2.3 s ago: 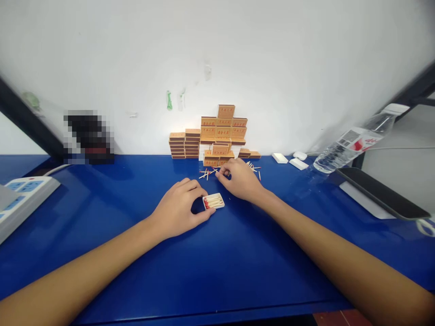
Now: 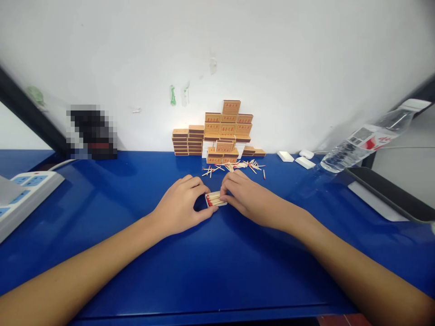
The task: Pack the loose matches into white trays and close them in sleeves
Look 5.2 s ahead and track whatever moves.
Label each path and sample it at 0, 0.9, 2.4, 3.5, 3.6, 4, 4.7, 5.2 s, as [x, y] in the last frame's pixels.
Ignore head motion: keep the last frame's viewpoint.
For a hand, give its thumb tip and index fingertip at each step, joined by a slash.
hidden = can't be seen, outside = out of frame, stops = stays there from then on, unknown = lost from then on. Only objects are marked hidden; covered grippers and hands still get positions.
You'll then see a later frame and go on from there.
white matchbox tray: [215, 199] [216, 202] [220, 206] [210, 186] [209, 184] [213, 186] [206, 188] hidden
orange matchbox sleeve: [249, 149] [249, 149] [249, 149] [254, 145] [262, 144] [232, 179] [218, 187] [216, 187]
left hand: [216, 207]/[211, 198] [217, 209]/[213, 201] [218, 214]/[216, 203] [211, 194]/[206, 186] [209, 192]/[205, 183] [211, 194]/[208, 184] [214, 199]/[214, 178] [214, 197]/[215, 177]
right hand: [224, 195]/[225, 202] [221, 197]/[220, 200] [223, 196]/[223, 195] [254, 143]/[265, 150] [261, 141]/[272, 152] [238, 178]/[247, 188] [225, 190]/[220, 183] [223, 193]/[215, 174]

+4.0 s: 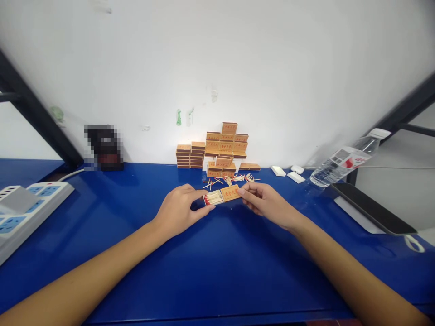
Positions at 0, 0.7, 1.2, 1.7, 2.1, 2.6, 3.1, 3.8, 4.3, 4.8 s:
orange matchbox sleeve: [230, 193] [218, 200] [216, 200] [185, 149] [183, 144] stops
white matchbox tray: [278, 170] [278, 170] [278, 170] [278, 170] [278, 170] [278, 170] [253, 187] [211, 213] [214, 214] [217, 215]
bunch of red-tipped matches: hidden hidden hidden hidden hidden hidden hidden hidden [224, 180] [236, 193]
left hand: [212, 206]/[209, 196] [215, 210]/[215, 191] [214, 209]/[215, 190] [186, 158]/[184, 153] [181, 148]/[179, 140] [184, 149]/[177, 141] [183, 163]/[176, 160] [216, 221]/[213, 203] [214, 219]/[212, 209] [216, 221]/[214, 212]
right hand: [235, 192]/[243, 201] [224, 202]/[219, 195] [223, 205]/[215, 187] [230, 198]/[227, 179] [233, 196]/[228, 192] [235, 195]/[232, 193] [265, 172]/[264, 174] [223, 209]/[225, 212] [228, 181]/[231, 187] [236, 195]/[244, 201]

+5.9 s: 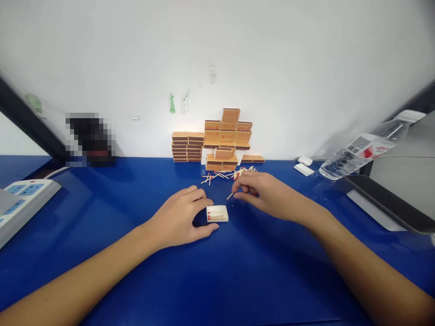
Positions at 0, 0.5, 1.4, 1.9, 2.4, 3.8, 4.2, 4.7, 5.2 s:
white matchbox tray: [217, 214] [217, 215] [214, 207] [210, 206] [211, 206] [210, 207] [211, 209] stops
bunch of red-tipped matches: hidden hidden hidden hidden [208, 179] [213, 184] [225, 197] [218, 204] [222, 197]
left hand: [215, 224]/[214, 208] [213, 223]/[209, 213] [210, 213]/[207, 207] [209, 212]/[204, 207] [210, 213]/[205, 206] [209, 212]/[203, 206] [210, 214]/[205, 207] [210, 216]/[207, 208] [210, 216]/[209, 207]
right hand: [234, 195]/[233, 198] [228, 199]/[233, 202] [215, 181]/[220, 188] [208, 179]/[203, 180] [211, 176]/[210, 180] [215, 185]/[222, 189] [232, 197]/[237, 198] [228, 203]/[229, 207] [225, 194]/[228, 197]

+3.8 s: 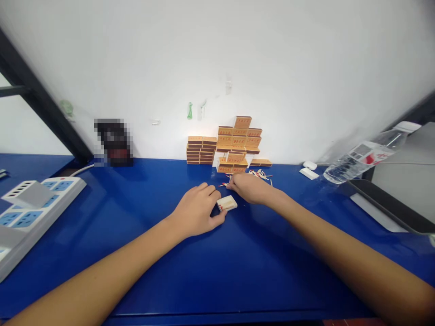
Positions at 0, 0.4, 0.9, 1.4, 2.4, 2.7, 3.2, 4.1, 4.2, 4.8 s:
bunch of red-tipped matches: [225, 185] [237, 196] [232, 202] [235, 196] hidden hidden hidden hidden hidden hidden
bunch of red-tipped matches: hidden hidden hidden hidden [230, 179] [233, 189] [227, 205] hidden hidden hidden
right hand: [227, 185]/[233, 189] [244, 197]/[248, 198] [242, 202]/[242, 205] [238, 194]/[240, 196] [232, 180]/[238, 185] [237, 189]/[241, 195] [231, 203]/[233, 207] [235, 182]/[231, 184] [237, 186]/[231, 188] [233, 184]/[238, 191]

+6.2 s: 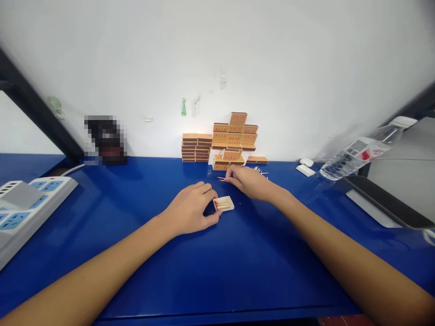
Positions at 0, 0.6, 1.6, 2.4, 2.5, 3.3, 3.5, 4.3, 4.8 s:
bunch of red-tipped matches: hidden hidden hidden hidden hidden [243, 180] [234, 189] [223, 206] hidden
right hand: [226, 179]/[227, 180] [224, 181]/[227, 183] [232, 193]/[231, 196] [254, 170]/[251, 171] [254, 171]/[250, 170] [246, 179]/[253, 184] [238, 188]/[242, 193] [223, 206]/[226, 209] [223, 206]/[225, 209]

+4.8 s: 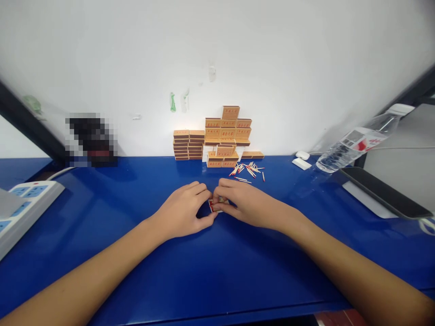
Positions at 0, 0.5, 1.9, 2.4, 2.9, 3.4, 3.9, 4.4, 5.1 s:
bunch of red-tipped matches: hidden hidden [237, 179] [219, 202] hidden hidden hidden hidden hidden
bunch of red-tipped matches: hidden hidden hidden hidden [234, 172] [231, 175] [223, 194] hidden hidden
right hand: [217, 205]/[219, 208] [221, 204]/[222, 208] [243, 177]/[246, 182] [224, 199]/[225, 203] [239, 171]/[234, 172] [234, 174]/[237, 177] [229, 193]/[232, 197] [231, 194]/[232, 197] [227, 200]/[229, 203]

